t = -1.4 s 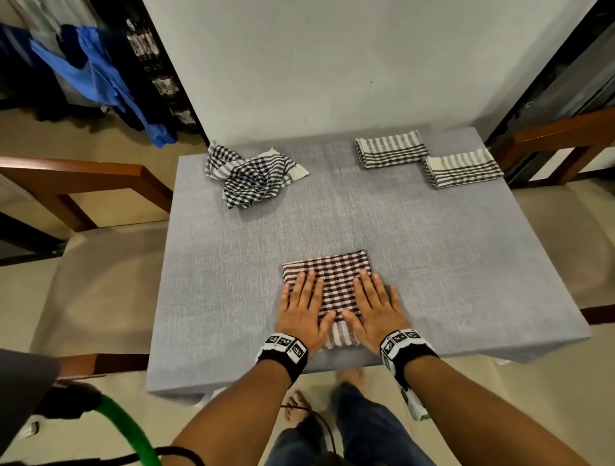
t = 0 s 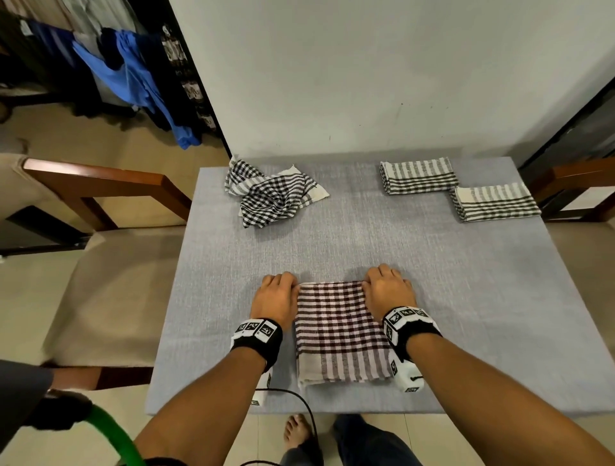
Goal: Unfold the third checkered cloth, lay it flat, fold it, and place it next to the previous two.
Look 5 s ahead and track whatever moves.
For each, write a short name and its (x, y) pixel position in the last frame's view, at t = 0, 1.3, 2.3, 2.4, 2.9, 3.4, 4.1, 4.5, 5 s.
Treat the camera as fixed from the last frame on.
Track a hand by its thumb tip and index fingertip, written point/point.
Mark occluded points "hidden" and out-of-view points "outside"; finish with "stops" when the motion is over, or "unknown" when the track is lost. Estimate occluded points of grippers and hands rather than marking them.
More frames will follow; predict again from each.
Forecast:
maroon and white checkered cloth: (340, 330) (335, 327) (336, 326) (336, 326) (338, 319) (338, 325) (343, 346) (349, 365) (348, 351)
left hand: (297, 286)/(293, 289) (311, 277)/(308, 279) (330, 312)/(312, 278) (325, 309)/(308, 278) (329, 351)/(323, 319) (340, 383)/(333, 343) (309, 423)/(327, 377) (299, 434)/(319, 407) (311, 354)/(305, 333)
right hand: (366, 281)/(369, 278) (358, 279)/(359, 275) (341, 304)/(355, 274) (345, 299)/(361, 271) (329, 346)/(343, 317) (338, 369)/(349, 336) (395, 426)/(372, 379) (408, 425)/(390, 408) (383, 348)/(393, 353)

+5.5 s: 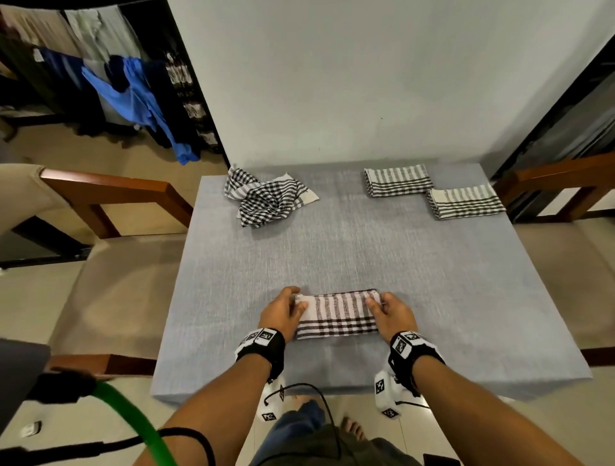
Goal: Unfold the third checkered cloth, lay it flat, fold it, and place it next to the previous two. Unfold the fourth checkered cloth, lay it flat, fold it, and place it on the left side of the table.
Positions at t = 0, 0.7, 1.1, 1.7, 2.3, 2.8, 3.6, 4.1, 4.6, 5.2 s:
maroon and white checkered cloth: (336, 314) (337, 308) (338, 306) (335, 309) (332, 310) (335, 311) (335, 310) (342, 226) (312, 196) (319, 180)
black and white checkered cloth: (268, 197) (268, 197) (268, 197) (268, 197) (268, 197) (268, 197) (268, 197) (268, 197) (268, 197) (238, 181)
left hand: (304, 302)/(299, 290) (304, 299)/(291, 286) (337, 325)/(328, 298) (333, 320)/(320, 291) (325, 316)/(315, 288) (317, 298)/(308, 277) (316, 305)/(306, 294) (313, 226)/(306, 224) (286, 195)/(276, 192) (273, 182)/(259, 173)
right hand: (368, 297)/(372, 304) (367, 294)/(380, 289) (340, 316)/(347, 292) (341, 314)/(350, 286) (338, 311)/(348, 285) (352, 298)/(357, 275) (353, 303)/(370, 292) (365, 219)/(372, 212) (338, 186)/(341, 180) (347, 181)/(352, 171)

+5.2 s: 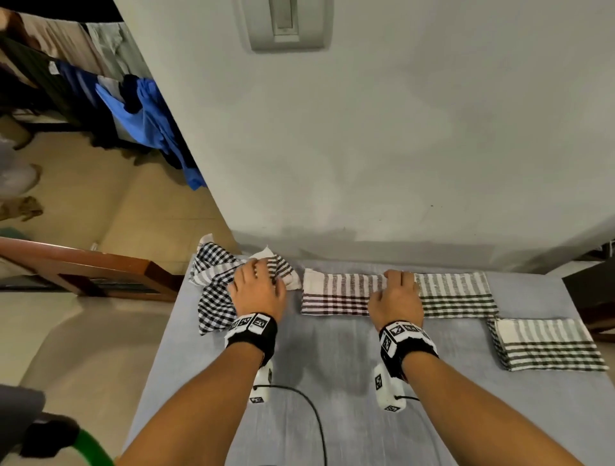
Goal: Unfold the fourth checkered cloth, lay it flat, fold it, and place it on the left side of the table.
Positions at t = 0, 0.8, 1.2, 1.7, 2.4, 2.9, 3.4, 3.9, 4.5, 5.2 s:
maroon and white checkered cloth: (342, 293) (352, 301) stops
black and white checkered cloth: (234, 284) (279, 390) outside outside outside outside (560, 463) outside outside outside
left hand: (280, 284)/(264, 268) (276, 398)/(265, 385) (331, 393)/(324, 323) (604, 320)/(592, 283) outside (386, 428)/(343, 396) (346, 380)/(335, 338) outside outside (359, 462)/(337, 417)
right hand: (380, 296)/(387, 280) (332, 323)/(320, 332) (326, 357)/(327, 364) (569, 454)/(595, 407) outside outside outside outside outside (454, 451)/(450, 405)

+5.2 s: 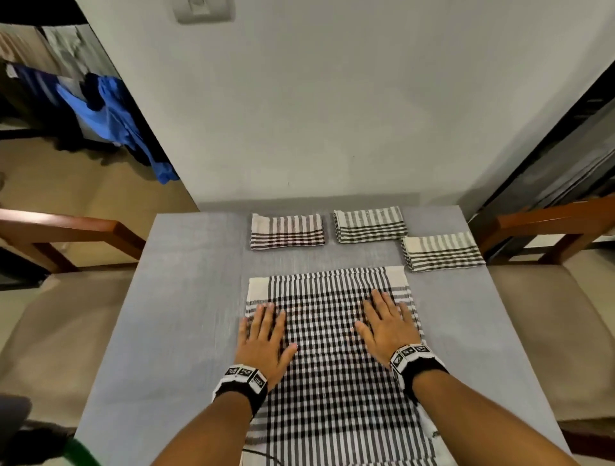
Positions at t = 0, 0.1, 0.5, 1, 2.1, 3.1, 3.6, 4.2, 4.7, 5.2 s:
black and white checkered cloth: (332, 356) (331, 353) (332, 348) (332, 346) (338, 362) (341, 369) (342, 374) (339, 366) (338, 354) (336, 343)
left hand: (294, 343)/(280, 321) (297, 327)/(285, 308) (322, 307)/(311, 281) (330, 314)/(323, 285) (277, 370)/(258, 341) (347, 451)/(330, 410) (332, 447)/(312, 399) (282, 373)/(261, 344) (272, 295)/(271, 268) (263, 270)/(263, 257)
right hand: (359, 319)/(365, 298) (354, 311)/(358, 286) (336, 295)/(345, 273) (315, 305)/(322, 280) (393, 353)/(411, 325) (342, 451)/(350, 405) (360, 442)/(370, 393) (395, 350)/(405, 321) (386, 284)/(385, 262) (395, 263)/(394, 254)

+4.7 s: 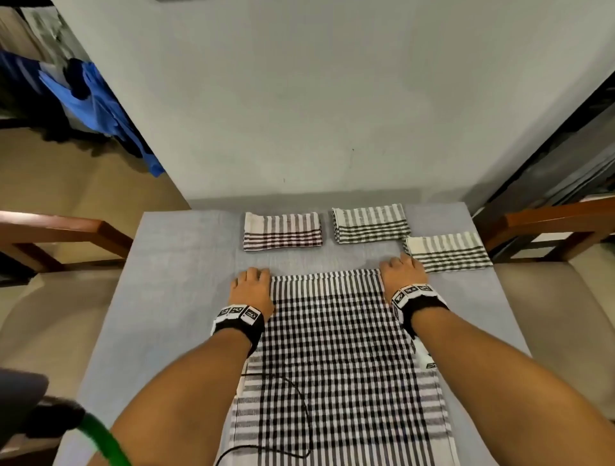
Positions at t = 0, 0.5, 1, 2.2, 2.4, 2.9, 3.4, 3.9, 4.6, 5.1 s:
black and white checkered cloth: (336, 360) (335, 349) (341, 373) (340, 405) stops
left hand: (267, 299)/(266, 270) (257, 272)/(257, 258) (256, 318)/(251, 315) outside/(241, 453) outside/(234, 462) (274, 464)/(271, 445) outside/(291, 460) (290, 465)/(296, 451) outside outside
right hand: (387, 287)/(387, 263) (397, 265)/(396, 254) (432, 313)/(421, 308) (459, 456)/(442, 446) (460, 459)/(448, 452) (408, 456)/(404, 441) (389, 456)/(391, 449) outside/(392, 455) outside/(397, 459) (340, 465)/(335, 452)

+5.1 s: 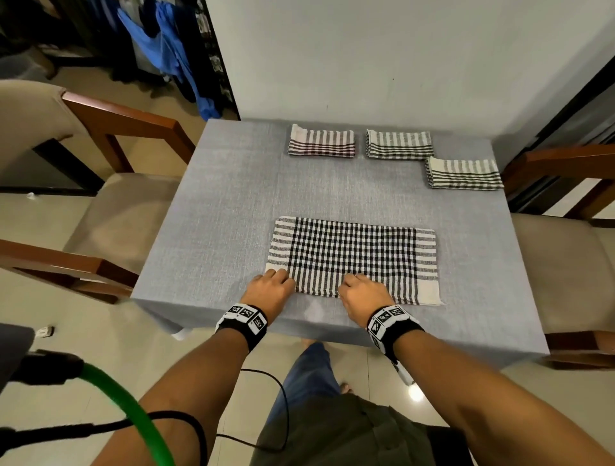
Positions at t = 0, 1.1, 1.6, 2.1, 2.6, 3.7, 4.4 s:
left hand: (275, 302)/(280, 296) (338, 314)/(337, 280) (333, 315)/(326, 279) (344, 295)/(332, 267) (348, 250)/(343, 227) (280, 219)/(265, 222) (284, 217)/(281, 222)
right hand: (348, 298)/(345, 293) (426, 321)/(421, 312) (439, 325)/(433, 316) (395, 296)/(408, 271) (355, 246)/(365, 228) (391, 246)/(403, 225) (359, 250)/(355, 220)

